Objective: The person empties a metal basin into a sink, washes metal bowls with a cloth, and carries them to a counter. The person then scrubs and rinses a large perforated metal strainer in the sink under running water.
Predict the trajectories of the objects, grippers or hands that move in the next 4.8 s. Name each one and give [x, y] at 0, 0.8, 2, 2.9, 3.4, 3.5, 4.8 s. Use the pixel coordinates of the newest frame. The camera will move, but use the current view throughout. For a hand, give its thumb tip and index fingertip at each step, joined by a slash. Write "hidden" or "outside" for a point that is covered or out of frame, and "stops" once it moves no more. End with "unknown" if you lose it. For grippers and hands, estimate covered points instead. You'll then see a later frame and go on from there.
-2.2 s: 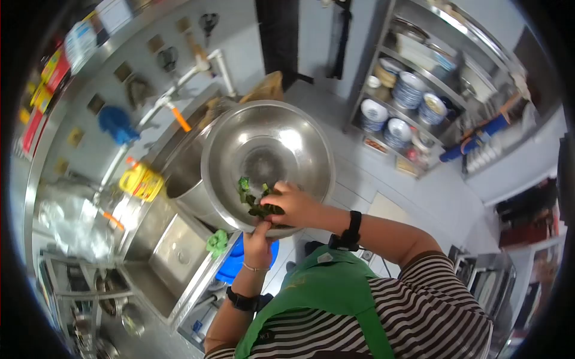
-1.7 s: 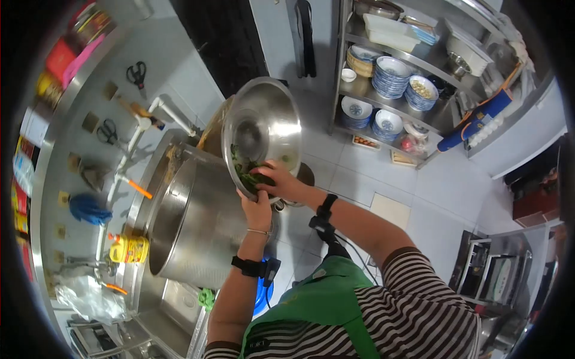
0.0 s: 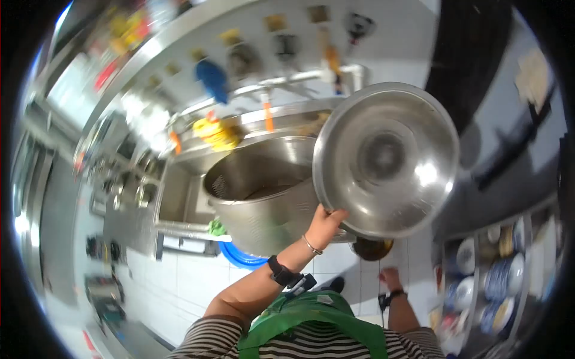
round metal basin: [385, 161] [191, 340] outside hidden hidden hidden hidden
left hand: [343, 211]/[343, 206] [200, 353]/[204, 350] outside outside outside outside [185, 255]/[188, 251]
right hand: [379, 278]/[380, 275] [276, 299]/[276, 299] outside outside [216, 355]/[217, 357] [222, 339]/[222, 338] [169, 218]/[171, 212]

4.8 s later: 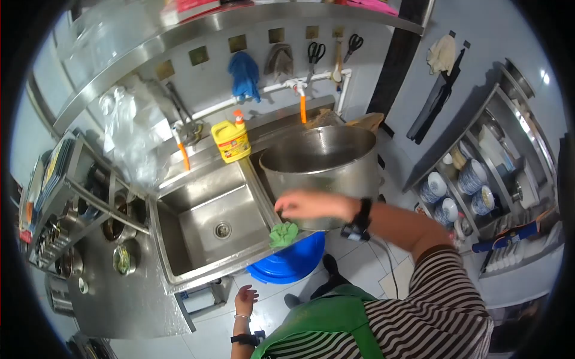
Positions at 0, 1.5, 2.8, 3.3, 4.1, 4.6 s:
large perforated metal strainer: [322, 171] [331, 186] [309, 175] stops
green cleaning cloth: [284, 234] hidden [278, 237] [247, 130] [243, 132] [248, 132]
left hand: [252, 292]/[251, 286] [339, 114]/[331, 115] [227, 201]/[228, 201] [244, 237]/[242, 238] stops
right hand: [286, 216]/[280, 210] [328, 71]/[322, 68] [272, 223]/[275, 223] [258, 122]/[252, 120] [231, 111]/[235, 120] [237, 121]/[241, 117]

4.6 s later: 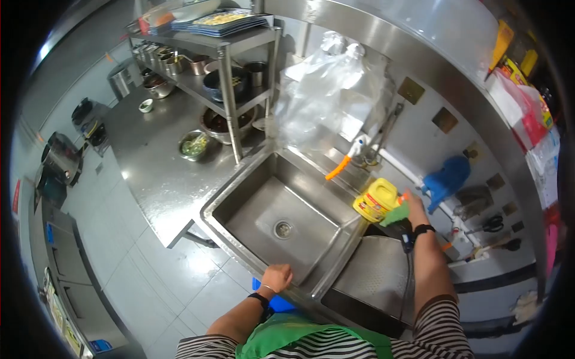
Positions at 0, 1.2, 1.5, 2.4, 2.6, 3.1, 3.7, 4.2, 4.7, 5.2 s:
large perforated metal strainer: [376, 274] [376, 274] [382, 274] [381, 251] [384, 252] [380, 249] [378, 256] [379, 251] stops
green cleaning cloth: [395, 215] [447, 249] [412, 268] [444, 283] [439, 269] [433, 255] [419, 276] [421, 284] [411, 295] [432, 309]
left hand: [290, 273]/[286, 272] [293, 272]/[291, 271] [360, 301]/[373, 281] [375, 294]/[384, 270] [390, 303]/[415, 287] [389, 303]/[412, 285] [375, 306]/[402, 281] [365, 293]/[383, 264] [374, 288]/[398, 277] [368, 299]/[391, 271]
right hand: [400, 197]/[404, 194] [464, 235]/[458, 231] [405, 287]/[410, 277] [432, 289]/[433, 286] [435, 280]/[438, 271] [432, 267]/[433, 258] [416, 286]/[415, 280] [416, 302]/[421, 295] [405, 310]/[410, 302] [418, 321]/[420, 318]

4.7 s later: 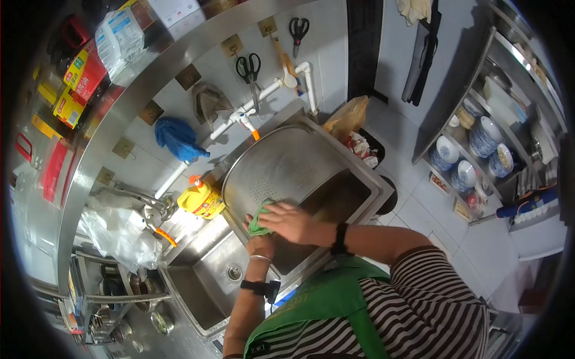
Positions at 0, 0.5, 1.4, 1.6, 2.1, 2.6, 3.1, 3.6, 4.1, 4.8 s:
green cleaning cloth: [260, 221] [290, 194] [302, 131] [264, 160] [284, 135] [269, 137] [255, 178] [244, 191] [264, 151] [249, 190]
left hand: [273, 230]/[257, 213] [275, 246]/[246, 222] [279, 230]/[257, 202] [271, 245]/[244, 223] [280, 235]/[249, 214] [282, 229]/[252, 206] [283, 239]/[253, 213] [284, 235]/[256, 210] [276, 239]/[246, 219] [282, 235]/[260, 207]
right hand: [278, 228]/[269, 221] [298, 216]/[294, 212] [296, 141]/[290, 136] [273, 178]/[266, 174] [283, 154]/[282, 153] [283, 138]/[273, 133] [272, 177]/[260, 172] [258, 186]/[249, 190] [269, 167]/[261, 165] [269, 195]/[257, 192]

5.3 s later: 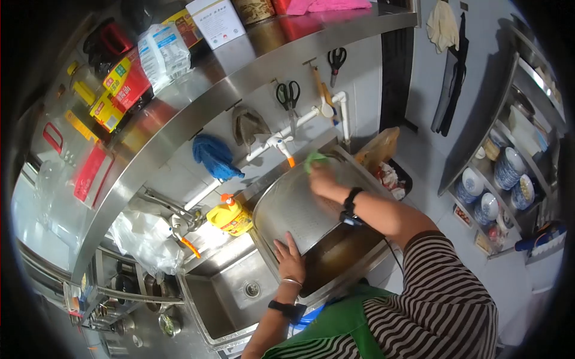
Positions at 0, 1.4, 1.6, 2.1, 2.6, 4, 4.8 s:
large perforated metal strainer: [303, 205] [306, 206] [304, 207] [307, 216] [310, 207] [324, 208] [337, 217]
green cleaning cloth: [314, 162] [271, 210] [311, 157] [318, 167] [307, 187] [370, 185] [383, 201]
left hand: [305, 259]/[286, 235] [293, 268]/[275, 251] [293, 268]/[273, 252] [311, 263]/[291, 236] [304, 266]/[285, 241] [282, 192]/[276, 185] [280, 199]/[278, 194]
right hand: [312, 174]/[307, 164] [286, 212]/[277, 211] [318, 168]/[311, 165] [323, 178]/[316, 177] [325, 196]/[315, 191] [375, 196]/[372, 190] [390, 201]/[385, 193]

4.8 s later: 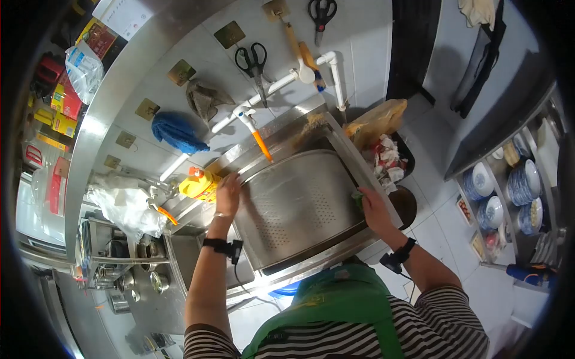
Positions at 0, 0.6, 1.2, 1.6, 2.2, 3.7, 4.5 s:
large perforated metal strainer: [296, 208] [306, 229] [290, 271] [268, 222] [273, 186] [250, 192] [252, 203]
green cleaning cloth: [358, 197] [368, 205] [376, 200] [342, 255] hidden hidden hidden
left hand: [238, 181]/[238, 174] [262, 213]/[255, 219] [237, 280]/[224, 276] [246, 258]/[232, 235] [273, 240]/[245, 217] [231, 217]/[210, 204] [242, 262]/[212, 253]
right hand: [367, 198]/[363, 188] [377, 193]/[375, 190] [358, 182]/[357, 184] [341, 250]/[337, 246] [313, 198]/[304, 192] [305, 230]/[297, 229] [265, 198]/[257, 191]

